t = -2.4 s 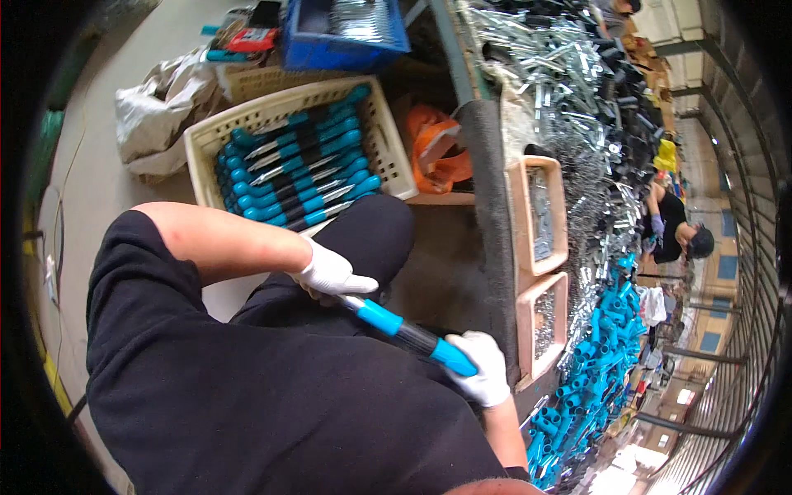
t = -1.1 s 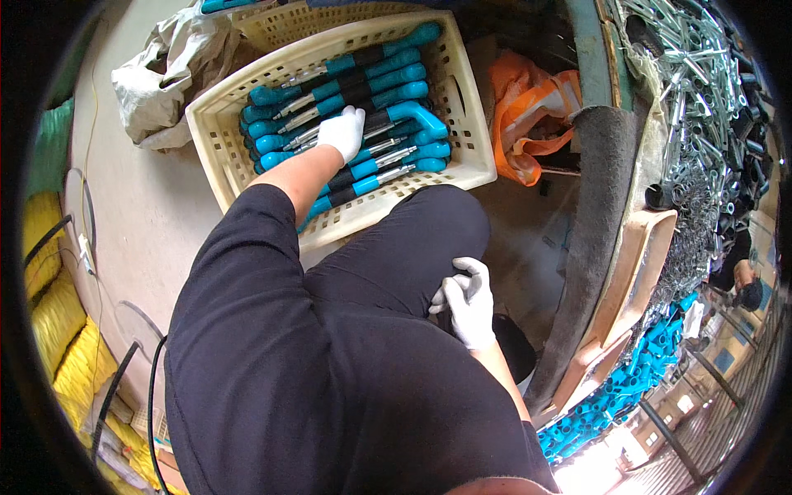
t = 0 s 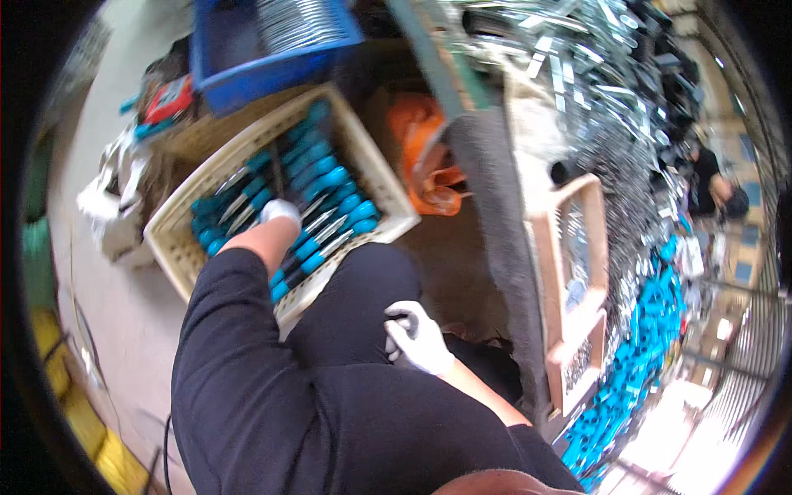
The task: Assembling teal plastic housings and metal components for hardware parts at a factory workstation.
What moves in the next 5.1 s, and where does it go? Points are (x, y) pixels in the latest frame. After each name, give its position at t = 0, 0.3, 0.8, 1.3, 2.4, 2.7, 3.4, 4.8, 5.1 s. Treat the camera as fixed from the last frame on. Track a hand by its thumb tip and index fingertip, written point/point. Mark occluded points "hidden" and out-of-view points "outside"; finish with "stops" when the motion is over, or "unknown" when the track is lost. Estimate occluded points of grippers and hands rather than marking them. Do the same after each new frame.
teal and black assembled handle: (285, 200) (282, 207) (295, 221) hidden hidden (297, 223) stops
shiny metal tube: hidden hidden hidden hidden hidden (652, 286) (554, 365) (509, 385) (501, 386)
flat metal strip: hidden hidden hidden hidden hidden hidden (551, 376) (519, 351) (520, 340)
left hand: (281, 226)/(281, 226) (273, 227)/(268, 224) (319, 222)/(309, 219) (558, 230)/(572, 212) (580, 233)/(589, 208) (599, 237)/(604, 228) (553, 399)/(566, 376) (523, 348)/(526, 344) (521, 346)/(523, 339)
right hand: (386, 327)/(385, 312) (378, 315)/(374, 303) (377, 318)/(373, 299) (608, 348)/(612, 339) (639, 243)/(637, 245) (647, 295)/(647, 286) (529, 394)/(520, 386) (482, 420)/(476, 413) (477, 420)/(471, 414)

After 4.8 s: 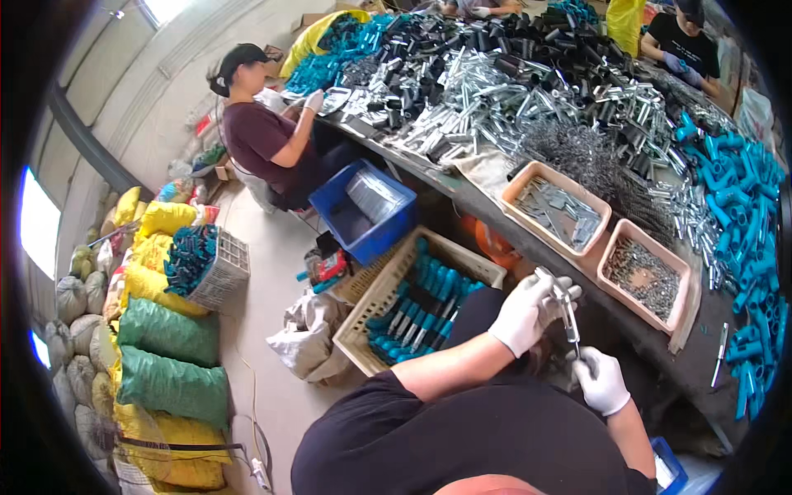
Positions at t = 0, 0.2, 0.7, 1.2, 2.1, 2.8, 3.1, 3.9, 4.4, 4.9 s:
shiny metal tube: (566, 313) (555, 314) (569, 320) (576, 317) (606, 325) (585, 379) (592, 375) (602, 383) (603, 385) (603, 362)
dark coil spring: (578, 354) (573, 356) (571, 360) (583, 356) (590, 366) (572, 378) (562, 384) (578, 391) (581, 394) hidden
flat metal strip: (548, 280) (535, 269) (555, 296) (560, 295) hidden hidden hidden hidden hidden hidden
thin metal rod: hidden hidden hidden hidden hidden hidden hidden hidden (644, 467) (626, 378)
left hand: (544, 274)/(555, 274) (535, 271)/(544, 269) (564, 311)/(571, 299) (572, 311)/(575, 298) (606, 333)/(611, 309) (581, 380)/(587, 379) (579, 378)/(583, 378) (597, 385)/(592, 383) (594, 390)/(597, 388) (592, 382)/(583, 387)
right hand: (576, 365)/(569, 362) (571, 366)/(564, 363) (571, 369)/(566, 365) (578, 368)/(572, 364) (575, 380)/(578, 364) (604, 373)/(603, 363) (632, 412)/(631, 405) (649, 454)/(650, 452) (653, 458)/(652, 462) (637, 374)/(640, 360)

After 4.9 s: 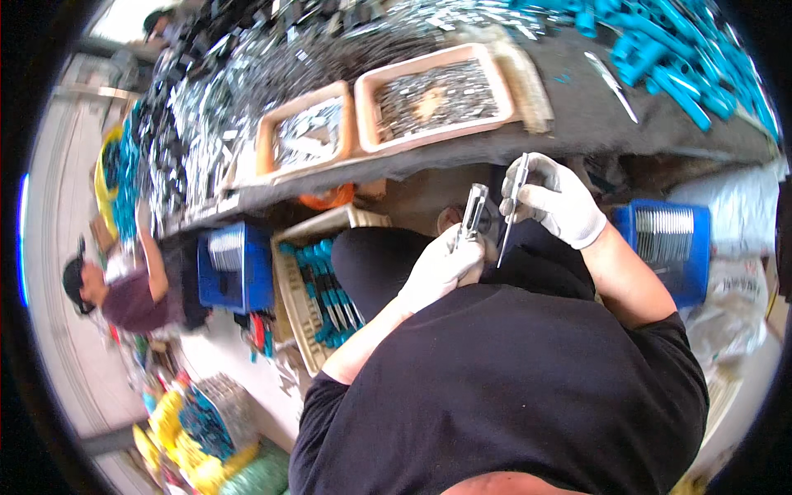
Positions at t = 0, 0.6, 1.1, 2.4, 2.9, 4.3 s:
shiny metal tube: (473, 213) (409, 208) (424, 221) (482, 244) (476, 229) (445, 211)
flat metal strip: hidden hidden hidden (451, 282) (445, 277) (419, 264)
thin metal rod: (512, 208) (443, 201) (455, 233) (516, 214) (504, 192) (467, 182)
left hand: (478, 242)/(478, 252) (434, 249)/(434, 239) (434, 249)/(436, 231) (462, 256)/(484, 254) (459, 249)/(478, 239) (421, 231)/(453, 213)
right hand: (521, 194)/(512, 177) (448, 218)/(445, 190) (467, 233)/(457, 231) (511, 226)/(503, 213) (498, 200)/(493, 184) (453, 188)/(450, 191)

